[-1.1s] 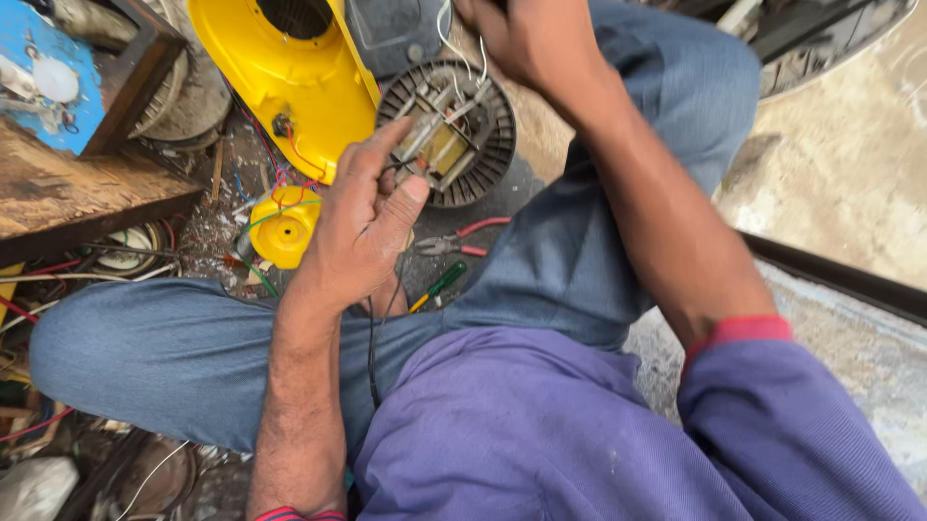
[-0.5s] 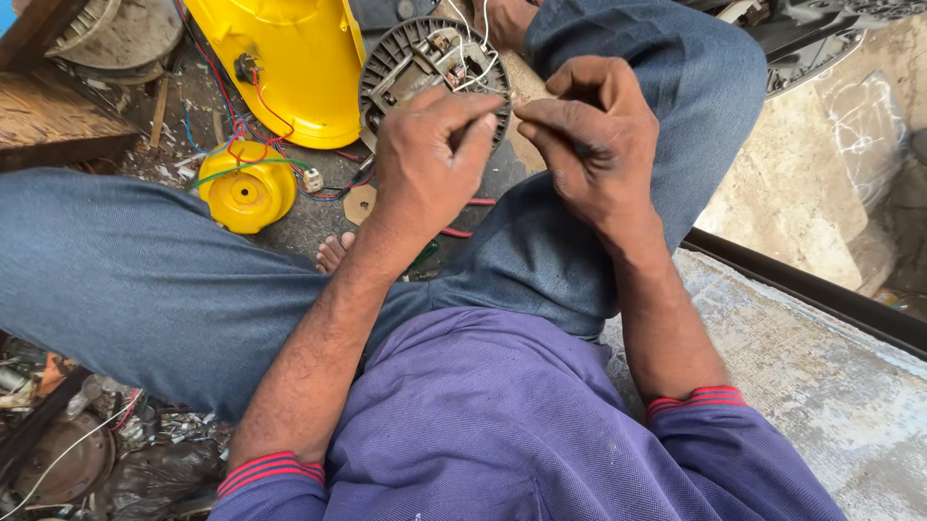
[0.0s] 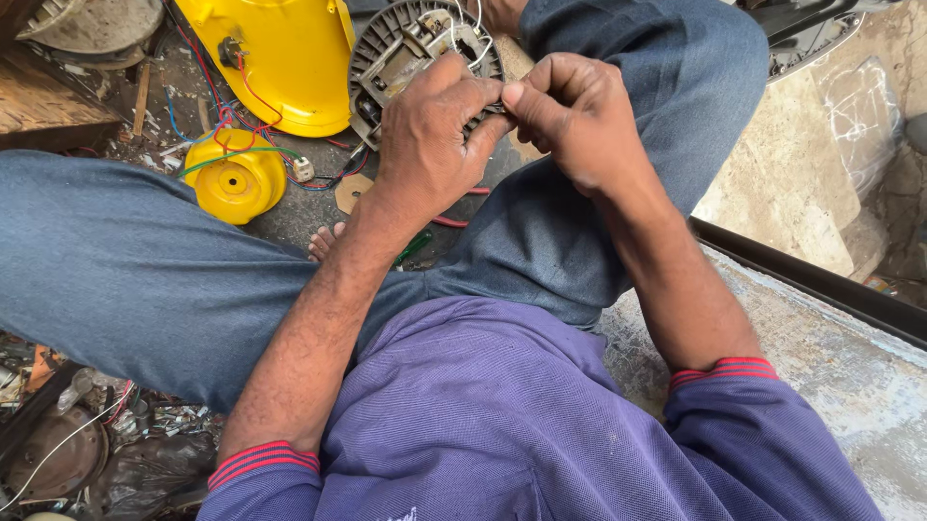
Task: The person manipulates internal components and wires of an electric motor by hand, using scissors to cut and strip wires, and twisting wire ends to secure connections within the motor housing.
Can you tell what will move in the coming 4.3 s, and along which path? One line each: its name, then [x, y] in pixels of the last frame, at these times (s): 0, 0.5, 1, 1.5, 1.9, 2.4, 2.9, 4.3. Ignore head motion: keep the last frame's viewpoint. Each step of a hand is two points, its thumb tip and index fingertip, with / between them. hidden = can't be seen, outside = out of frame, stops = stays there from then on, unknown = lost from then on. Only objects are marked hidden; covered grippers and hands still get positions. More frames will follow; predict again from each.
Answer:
thin black wire: [497, 107] [513, 102] [487, 79] [497, 88] [499, 97] [501, 84] [385, 225] [502, 136]
left hand: [510, 121]/[500, 92] [508, 126]/[503, 104] [489, 84]/[483, 74] [490, 90]/[486, 77] [490, 106]/[488, 93] [494, 92]/[488, 78] [465, 68]/[465, 40] [511, 178]/[522, 142]
right hand: [508, 87]/[523, 109] [522, 85]/[527, 96] [504, 117]/[521, 111] [501, 107]/[509, 93] [509, 102]/[518, 98] [510, 83]/[515, 97] [390, 192]/[392, 177] [539, 109]/[505, 107]

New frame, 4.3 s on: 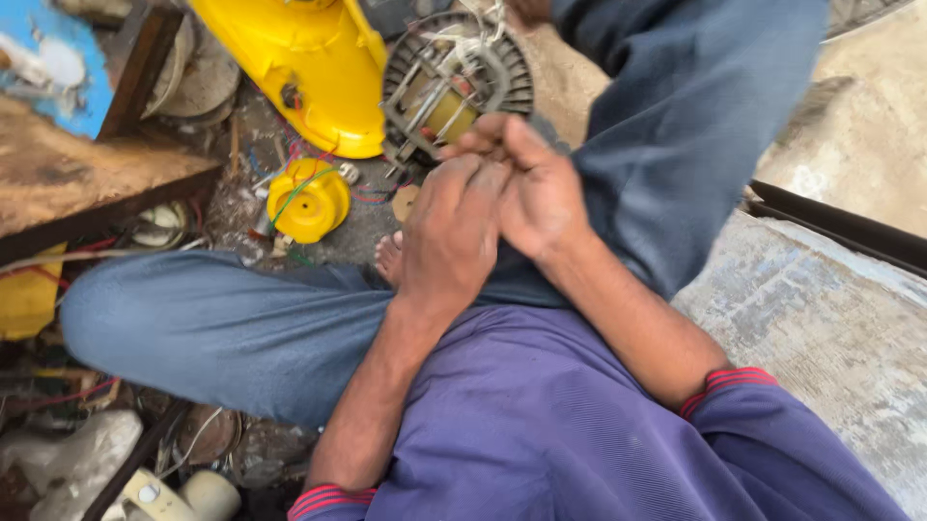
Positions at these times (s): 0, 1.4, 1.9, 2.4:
thin black wire: [485, 159] [537, 195] [545, 199] [529, 207]
right hand: [525, 124]/[490, 127] [572, 120]/[548, 137] [575, 138]/[548, 151] [581, 133]/[553, 146]

